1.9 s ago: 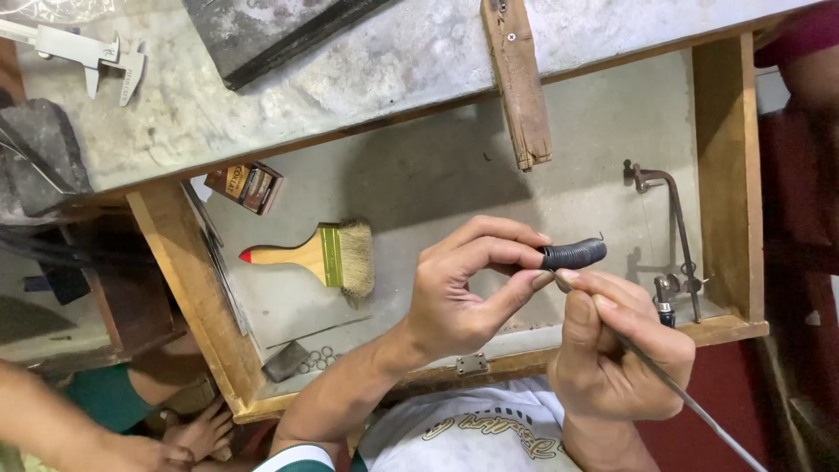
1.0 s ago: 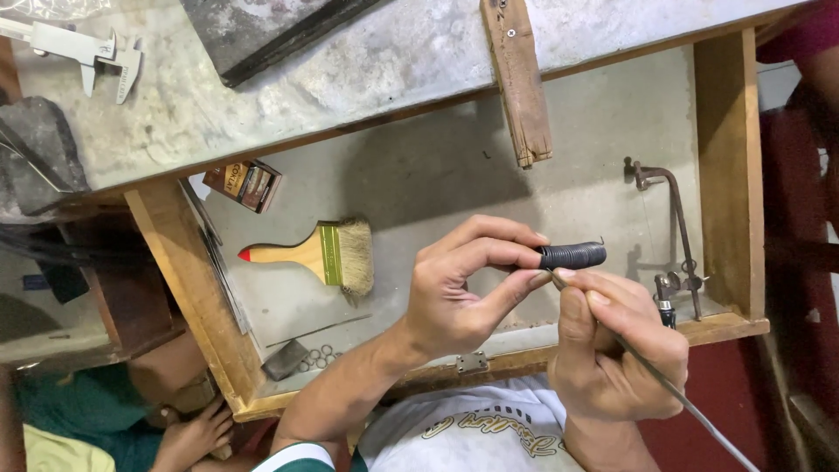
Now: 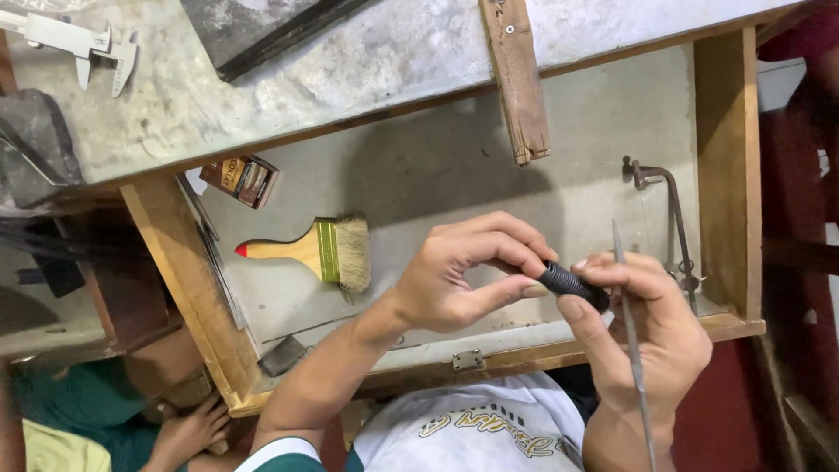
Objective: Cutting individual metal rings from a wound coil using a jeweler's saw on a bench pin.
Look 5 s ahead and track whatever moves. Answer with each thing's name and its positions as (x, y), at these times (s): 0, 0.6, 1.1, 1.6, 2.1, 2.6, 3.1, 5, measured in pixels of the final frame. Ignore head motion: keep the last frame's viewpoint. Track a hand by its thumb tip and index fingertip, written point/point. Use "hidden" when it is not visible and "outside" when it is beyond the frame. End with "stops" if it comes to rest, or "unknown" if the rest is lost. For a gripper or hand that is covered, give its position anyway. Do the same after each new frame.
dark wound wire coil: (573, 285) (545, 319) (541, 319) (541, 289) (538, 287) (536, 308) (535, 282) (512, 226)
thin metal needle file: (634, 354) (583, 370) (579, 370) (584, 353) (580, 354) (574, 361) (580, 349) hidden
left hand: (537, 284)/(539, 277) (516, 299)/(528, 296) (514, 301)/(525, 297) (522, 287)/(529, 281) (520, 285)/(528, 277) (514, 296)/(526, 289) (517, 280)/(525, 274) (507, 237)/(527, 225)
right hand: (568, 296)/(594, 275) (531, 319)/(563, 314) (529, 319)/(557, 314) (532, 299)/(564, 292) (533, 298)/(561, 292) (526, 315)/(555, 307) (531, 295)/(557, 286) outside/(624, 7)

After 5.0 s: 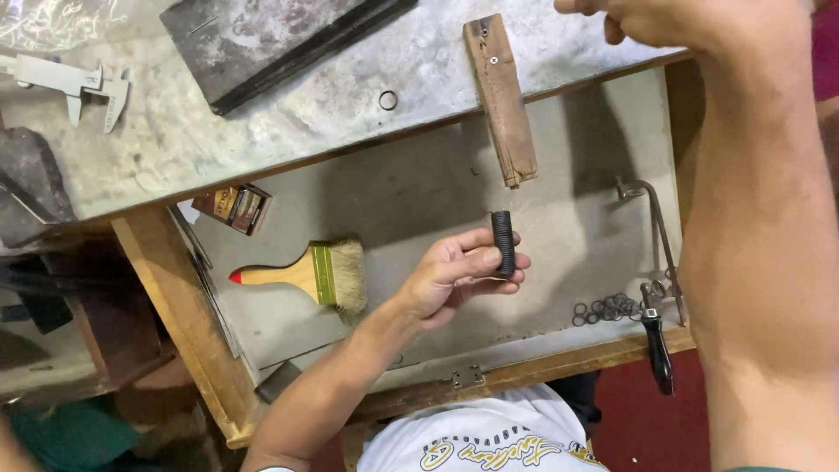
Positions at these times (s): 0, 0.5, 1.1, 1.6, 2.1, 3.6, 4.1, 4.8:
dark wound wire coil: (503, 243) (498, 220) (513, 199) stops
left hand: (499, 255)/(517, 241) (493, 235)/(515, 218) (504, 199)/(519, 183) (505, 193)/(523, 185) (500, 191)/(517, 185) (501, 185)/(515, 177) (503, 203)/(513, 172) (499, 201)/(510, 171)

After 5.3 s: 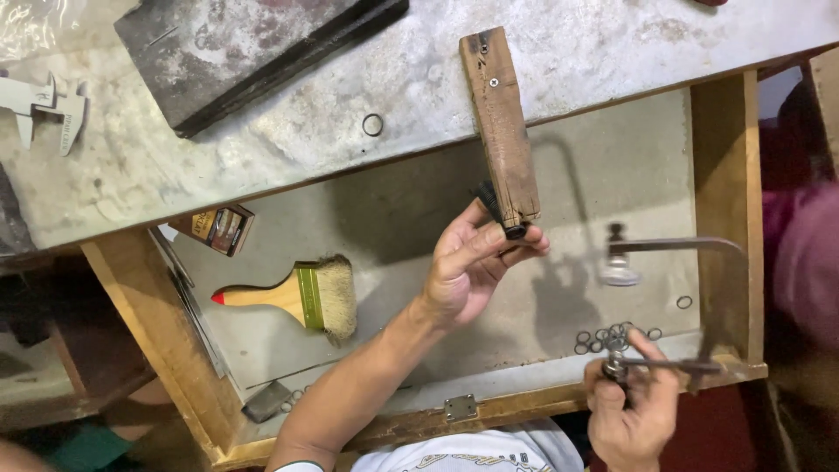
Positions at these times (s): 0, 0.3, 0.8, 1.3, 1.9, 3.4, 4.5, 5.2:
jeweler's saw with black handle: (695, 321) (583, 250) (581, 250) (549, 265) (533, 266) (536, 276) (533, 287) (531, 273)
left hand: (499, 234)/(512, 199) (501, 235)/(514, 198) (499, 232)/(511, 201) (499, 234)/(514, 196) (498, 234)/(511, 204) (499, 230)/(516, 215) stops
right hand: (608, 367)/(632, 345) (555, 293)/(550, 264) (552, 280)/(542, 256) (523, 318)/(536, 280) (527, 329)/(541, 288) (522, 340)/(534, 301) (526, 351)/(539, 311) (522, 337)/(532, 297)

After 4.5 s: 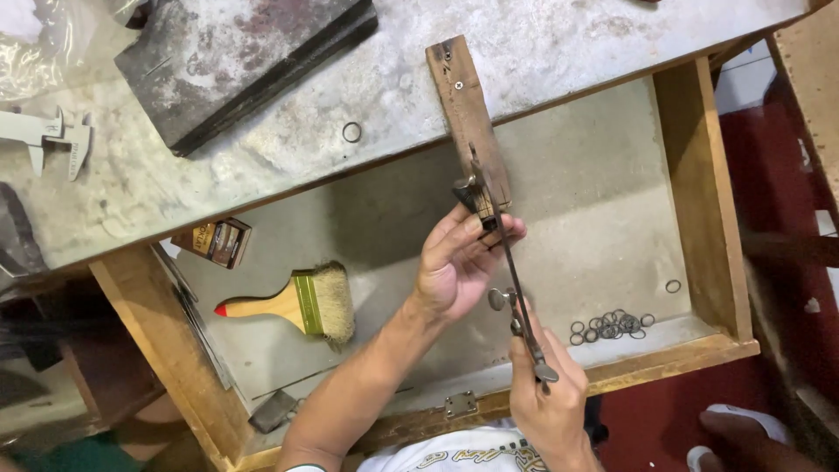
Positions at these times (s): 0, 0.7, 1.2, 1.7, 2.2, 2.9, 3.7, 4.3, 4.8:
jeweler's saw with black handle: (513, 273) (514, 264) (517, 266) (518, 260) (515, 266) (495, 294) (577, 387) (694, 328) (659, 358)
left hand: (478, 223)/(492, 208) (480, 222)/(496, 209) (480, 223)/(495, 212) (478, 220)/(496, 211) (478, 221)/(494, 211) (477, 251)/(477, 200) (526, 316)/(535, 294) (439, 211)/(419, 200) (371, 156)/(360, 147)
right hand: (514, 337)/(523, 298) (509, 324)/(517, 286) (513, 333)/(524, 291) (510, 324)/(519, 284) (512, 328)/(520, 287) (513, 355)/(522, 318) (547, 386)/(555, 352) (644, 370)/(666, 347) (617, 319)/(641, 307)

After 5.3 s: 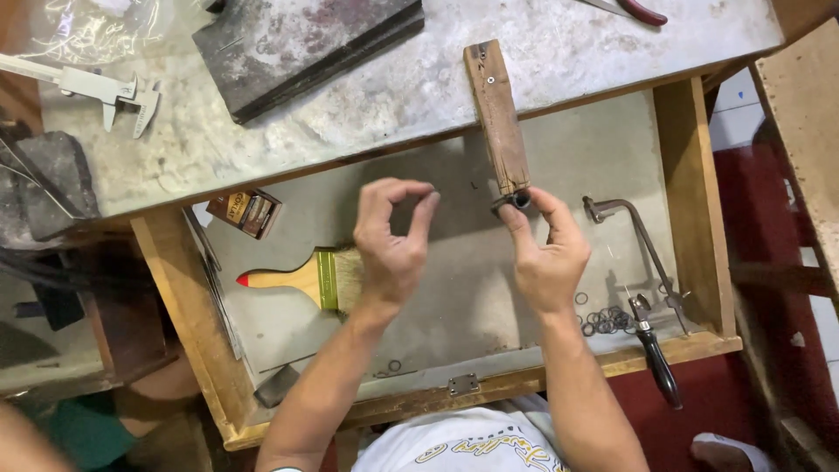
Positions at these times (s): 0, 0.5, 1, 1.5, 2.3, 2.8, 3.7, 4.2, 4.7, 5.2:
dark wound wire coil: (516, 199) (550, 281) (546, 303) (550, 306) (551, 308) (551, 310) (547, 309) stops
small dark metal ring: (431, 193) (500, 260) (507, 285) hidden hidden hidden hidden hidden hidden hidden
left hand: (433, 192)/(426, 186) (495, 275)/(496, 261) (500, 302)/(503, 286) (515, 316)/(515, 299) (521, 320)/(518, 304) (520, 319)/(520, 304) (515, 318)/(516, 303) (516, 316)/(517, 304) (514, 314)/(514, 305) (510, 314)/(509, 306)
right hand: (504, 208)/(521, 191) (532, 287)/(556, 247) (537, 309)/(549, 288) (541, 313)/(549, 291) (541, 317)/(550, 294) (540, 318)/(550, 298) (536, 317)/(545, 298) (534, 316)/(546, 295) stops

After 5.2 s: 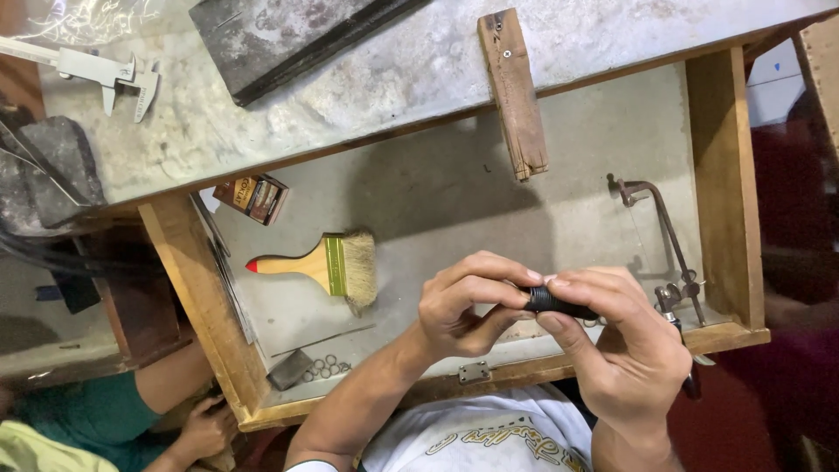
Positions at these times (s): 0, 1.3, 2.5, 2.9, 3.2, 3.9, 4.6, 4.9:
dark wound wire coil: (560, 303) (538, 293) (553, 299) (564, 296) (566, 297) stops
thin metal needle file: hidden hidden (702, 416) (657, 402) (642, 398) (637, 398) (643, 400) (645, 400)
left hand: (524, 308)/(523, 299) (507, 306)/(498, 295) (517, 306)/(516, 296) (528, 304)/(528, 292) (532, 306)/(532, 295) stops
right hand: (544, 313)/(557, 287) outside (634, 344)/(607, 342) (591, 343)/(599, 334) stops

